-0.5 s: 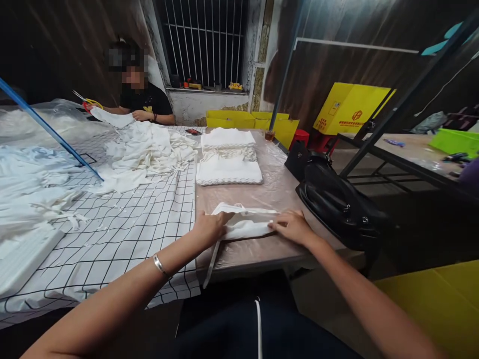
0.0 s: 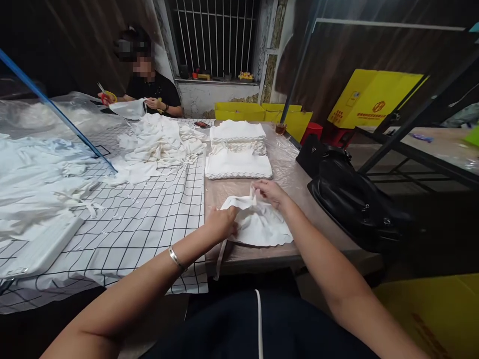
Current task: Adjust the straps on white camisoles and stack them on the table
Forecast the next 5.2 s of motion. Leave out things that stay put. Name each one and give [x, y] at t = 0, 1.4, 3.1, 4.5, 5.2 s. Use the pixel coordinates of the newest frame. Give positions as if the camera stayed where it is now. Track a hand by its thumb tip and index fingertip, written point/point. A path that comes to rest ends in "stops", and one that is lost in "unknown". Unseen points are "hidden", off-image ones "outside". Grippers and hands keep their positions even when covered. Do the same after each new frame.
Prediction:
white camisole: [256, 221] [246, 211] [260, 137] [249, 226] [246, 226]
left hand: [233, 229]/[233, 215] [209, 194]/[202, 196] [201, 160]/[203, 166] [233, 270]/[233, 240] [279, 273]/[277, 239]
right hand: [248, 185]/[253, 189] [292, 200]/[293, 200] [323, 141]/[321, 140] [286, 214]/[290, 210] [286, 217]/[295, 221]

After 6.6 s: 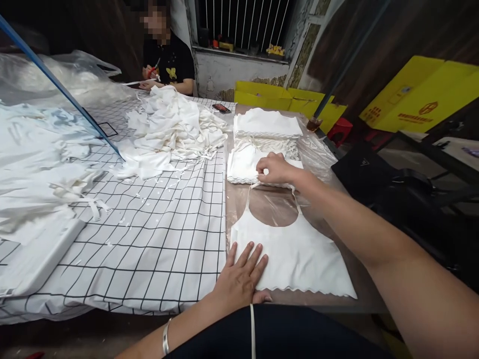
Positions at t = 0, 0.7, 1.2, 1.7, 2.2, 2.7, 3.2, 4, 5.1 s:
white camisole: [288, 253] [291, 274] [276, 268] [274, 260] [292, 260] [283, 259] [283, 262] [284, 257] [284, 256]
left hand: [273, 299]/[267, 258] [266, 227]/[273, 231] [258, 204]/[262, 203] [250, 193]/[254, 195] [267, 240]/[261, 234] [269, 242]/[265, 235] [270, 239]/[267, 243] [279, 283]/[276, 251] [273, 319]/[274, 273]
right hand: [260, 177]/[262, 178] [282, 241]/[287, 240] [279, 259]/[270, 257] [282, 263]/[275, 261] [283, 204]/[286, 201] [279, 223]/[281, 222] [276, 236]/[279, 239] [266, 217]/[267, 213] [245, 183]/[249, 185]

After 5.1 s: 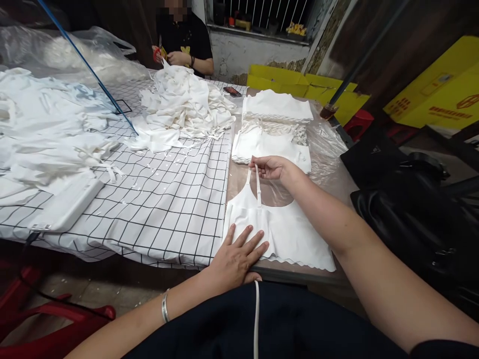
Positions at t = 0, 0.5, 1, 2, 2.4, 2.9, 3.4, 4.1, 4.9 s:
white camisole: [278, 230] [275, 231] [268, 232] [283, 247] [274, 236] [278, 235] [280, 235] [275, 235] [272, 233]
left hand: [262, 281]/[268, 245] [259, 278]/[259, 242] [291, 184]/[297, 184] [317, 227]/[307, 227] [311, 219]/[314, 221] [309, 203]/[304, 198] [293, 219]/[287, 214] [292, 224]/[294, 211] [292, 223]/[294, 206]
right hand: [249, 162]/[252, 164] [281, 173]/[284, 177] [291, 244]/[290, 235] [331, 223]/[305, 226] [328, 239]/[313, 242] [329, 264]/[320, 268] [325, 209]/[321, 208] [302, 215]/[307, 211] [297, 219]/[302, 215]

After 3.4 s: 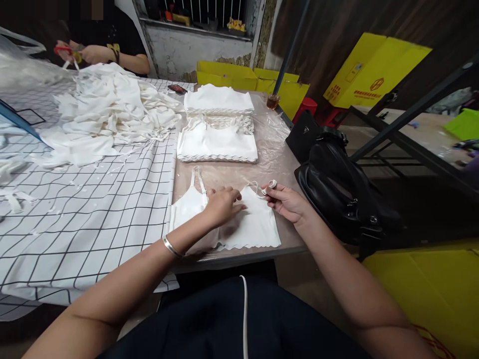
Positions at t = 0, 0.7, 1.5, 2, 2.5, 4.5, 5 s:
white camisole: [232, 223] [229, 225] [226, 224] [226, 224] [226, 223] [217, 226] [222, 224]
left hand: [244, 205]/[239, 202] [244, 210]/[245, 198] [245, 210]/[245, 193] stops
right hand: [263, 189]/[263, 189] [246, 200]/[254, 195] [244, 205]/[251, 200] [243, 206]/[251, 201] [245, 205]/[253, 199] [256, 213]/[262, 205] unknown

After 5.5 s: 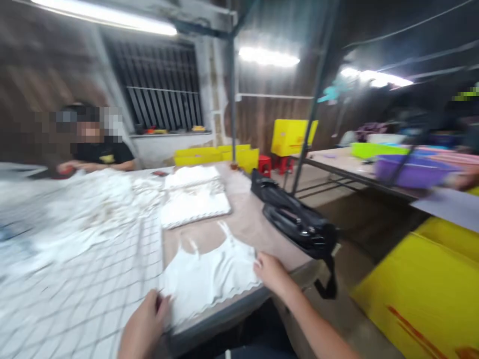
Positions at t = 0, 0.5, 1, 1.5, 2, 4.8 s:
white camisole: [211, 276] [215, 274] [211, 271] [186, 167] [193, 204] [192, 205]
left hand: [166, 296]/[163, 305] [174, 300]/[167, 306] [159, 288]/[149, 284] [142, 169]/[144, 163] [163, 221]/[165, 215] [93, 226]/[78, 229]
right hand: [256, 266]/[255, 269] [257, 265]/[262, 259] [256, 238]/[260, 235] [222, 164]/[223, 161] [224, 206]/[227, 204] unknown

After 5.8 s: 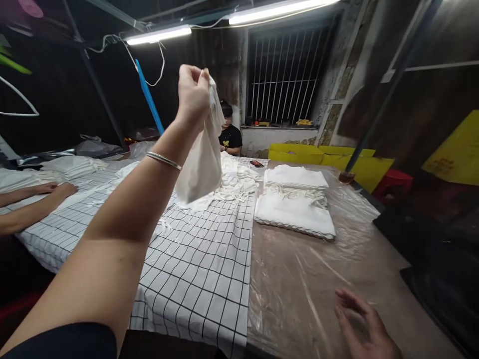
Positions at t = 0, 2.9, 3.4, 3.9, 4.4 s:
white camisole: hidden [328, 314] [351, 307] [341, 308] [355, 288]

